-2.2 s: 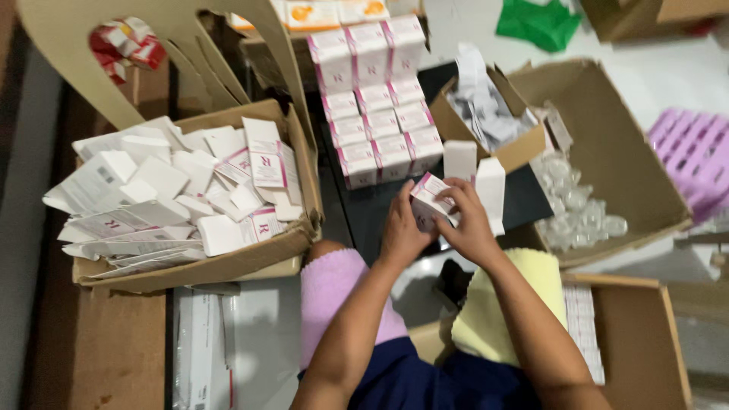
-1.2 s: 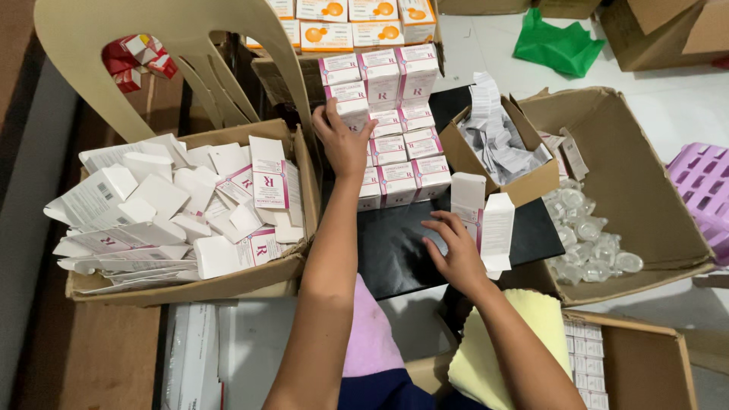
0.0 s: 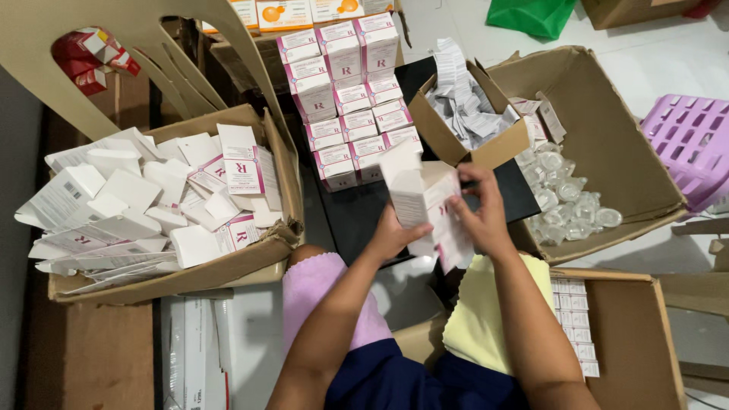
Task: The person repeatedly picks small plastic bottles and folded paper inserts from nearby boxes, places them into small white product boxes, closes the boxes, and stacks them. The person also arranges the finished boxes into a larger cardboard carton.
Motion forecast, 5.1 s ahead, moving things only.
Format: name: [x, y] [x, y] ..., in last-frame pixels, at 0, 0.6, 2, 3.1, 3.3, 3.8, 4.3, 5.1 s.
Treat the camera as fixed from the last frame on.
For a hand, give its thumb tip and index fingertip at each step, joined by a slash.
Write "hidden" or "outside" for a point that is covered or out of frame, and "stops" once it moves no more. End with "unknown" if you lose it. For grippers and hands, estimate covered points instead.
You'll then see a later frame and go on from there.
white and pink product carton: [428, 207] [429, 204] [387, 230] [390, 209] stops
small clear plastic bottle: hidden hidden hidden hidden hidden [563, 172] [432, 199] [447, 187]
folded paper insert: hidden hidden hidden hidden hidden hidden [473, 126] [513, 129]
left hand: [431, 227]/[410, 183] [433, 223]/[419, 188] [406, 218]/[387, 194] [529, 185]/[531, 181] [524, 183]/[525, 180] [540, 196]/[526, 163] [450, 211]/[430, 183] [456, 211]/[433, 174]
right hand: [451, 200]/[459, 174] [449, 200]/[447, 186] [452, 188]/[453, 170] [499, 192]/[494, 180] [498, 195]/[499, 186] [552, 188]/[575, 169] [465, 130]/[467, 120] [521, 141]/[523, 123]

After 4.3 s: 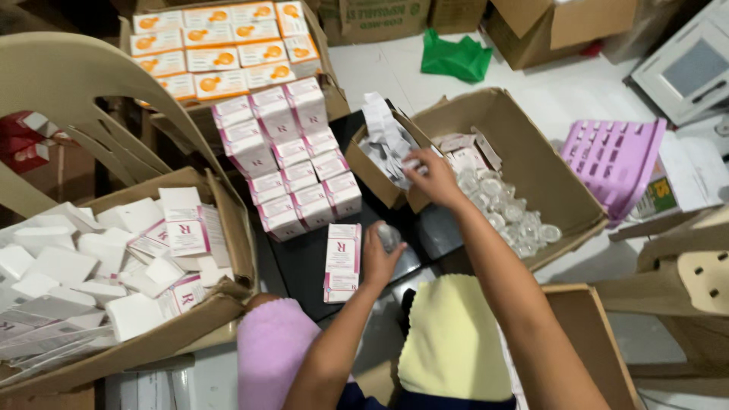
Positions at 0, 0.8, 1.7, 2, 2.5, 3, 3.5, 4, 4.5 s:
white and pink product carton: [343, 262] [343, 262] [343, 262] [343, 262] [343, 262] [343, 262] [343, 262] [360, 256] [368, 245]
small clear plastic bottle: [387, 237] [396, 227] [415, 247] [414, 248] [418, 248] [415, 244] [410, 241] [406, 243] [441, 228]
folded paper insert: [412, 166] [444, 168] [421, 222] [430, 217] [413, 264] [417, 257] [405, 250] [395, 249] [427, 232]
left hand: [405, 246]/[383, 222] [408, 248]/[382, 216] [419, 262]/[409, 236] [417, 263]/[409, 237] [418, 262]/[405, 235] [416, 258]/[399, 244] [409, 285]/[404, 258] [356, 272]/[381, 261] [408, 277]/[409, 249]
right hand: [406, 171]/[407, 162] [453, 178]/[452, 162] [423, 223]/[432, 223] [435, 219]/[440, 212] [430, 236]/[428, 231] [423, 254]/[432, 238] [399, 249]/[425, 228] [400, 253]/[416, 243] [436, 235]/[440, 234]

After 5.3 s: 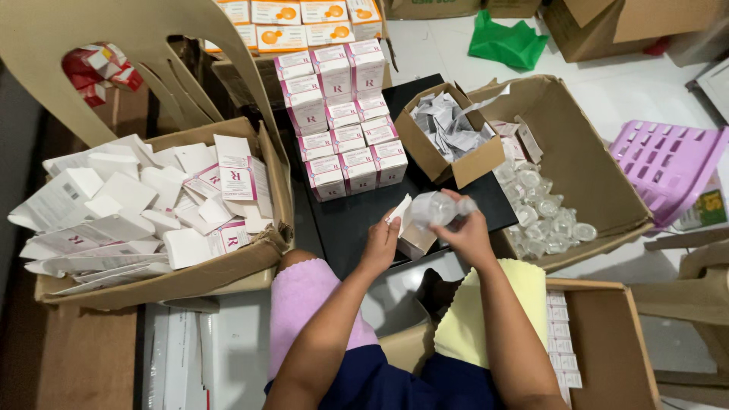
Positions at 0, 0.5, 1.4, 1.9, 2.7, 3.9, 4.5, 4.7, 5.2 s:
small clear plastic bottle: [440, 208] [422, 232] [423, 227] [416, 229] [414, 230] hidden hidden hidden hidden
left hand: [397, 218]/[401, 208] [398, 216]/[403, 207] [419, 251]/[406, 212] [417, 251]/[405, 213] [422, 248]/[395, 207] [414, 241]/[401, 218] [416, 239]/[398, 217] [416, 239]/[399, 219] [408, 244]/[409, 226]
right hand: [434, 228]/[443, 197] [424, 253]/[421, 214] [417, 246]/[428, 216] [411, 247]/[426, 219] [436, 212]/[444, 207] [422, 222]/[438, 190] [429, 230]/[429, 224] [430, 230]/[429, 224] [418, 242]/[423, 223]

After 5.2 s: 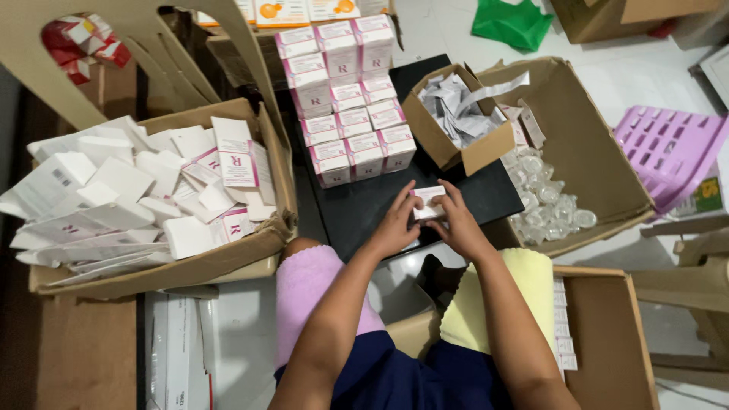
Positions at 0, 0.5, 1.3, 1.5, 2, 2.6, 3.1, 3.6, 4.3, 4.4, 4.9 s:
white and pink product carton: [428, 203] [388, 93] [358, 68] [359, 68] [342, 77] stops
white and pink Rx carton: hidden hidden hidden hidden hidden [499, 108] [499, 108] [499, 108] [520, 75] [524, 71] [502, 116]
left hand: [418, 225]/[420, 206] [314, 130]/[287, 108] [328, 118]/[296, 83] [334, 121]/[299, 85] [308, 133]/[278, 96] [428, 171]/[425, 149] [513, 169]/[516, 158] [512, 149]/[518, 141] [510, 143]/[514, 135] [511, 141]/[514, 134] [506, 138]/[483, 119]
right hand: [429, 224]/[435, 204] [400, 109]/[414, 82] [370, 90]/[366, 55] [367, 90]/[367, 54] [367, 95]/[373, 57] [449, 143]/[454, 120] [510, 176]/[514, 170] [479, 144]/[482, 136] [486, 132]/[489, 129] [493, 130]/[496, 125] [511, 169]/[500, 159]

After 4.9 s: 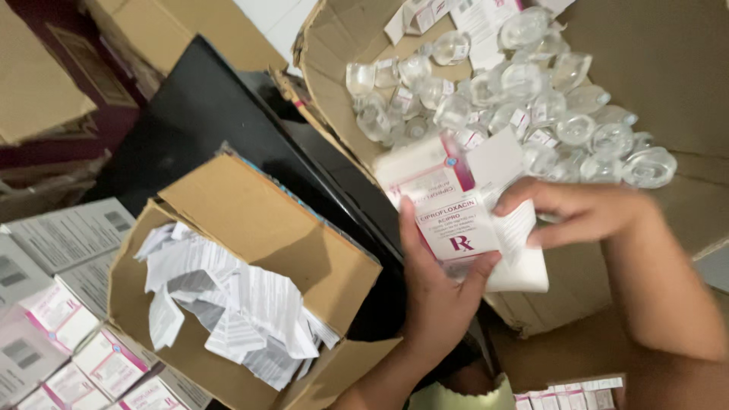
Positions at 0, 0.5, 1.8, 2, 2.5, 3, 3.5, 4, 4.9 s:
white and pink Rx carton: [458, 216] [484, 190] hidden hidden hidden hidden hidden hidden outside
flat white and pink carton with barcode: [487, 20] [487, 20] outside outside outside outside outside outside outside
left hand: [497, 257]/[417, 200] [474, 254]/[484, 213] outside outside outside outside outside outside outside
right hand: [542, 236]/[507, 209] [486, 60]/[496, 37] outside outside outside outside outside outside outside

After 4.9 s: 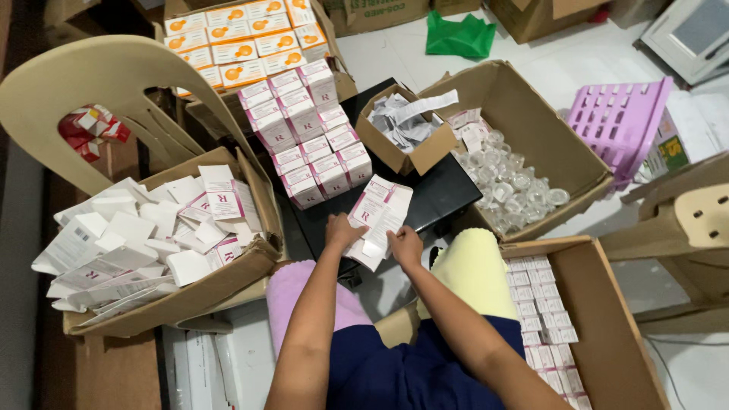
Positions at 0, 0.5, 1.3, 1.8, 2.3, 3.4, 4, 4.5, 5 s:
white and pink Rx carton: [378, 216] [330, 202] [384, 192] [368, 219] [377, 217] [374, 195] [336, 210] [329, 210] [329, 210]
flat white and pink carton with barcode: [397, 182] [394, 167] [345, 126] stops
left hand: [367, 231]/[348, 219] [323, 218]/[314, 212] [365, 222]/[354, 192] [374, 234]/[342, 196] [374, 228]/[359, 217] [390, 240]/[378, 212] [352, 222]/[308, 207] [459, 179]/[462, 170] [465, 177]/[467, 160]
right hand: [386, 231]/[395, 237] [395, 195]/[398, 188] [399, 182]/[382, 181] [392, 209]/[393, 201] [391, 211]/[389, 201] [388, 219]/[402, 195] [391, 206]/[395, 181] [495, 190]/[497, 192] [490, 209]/[490, 204]

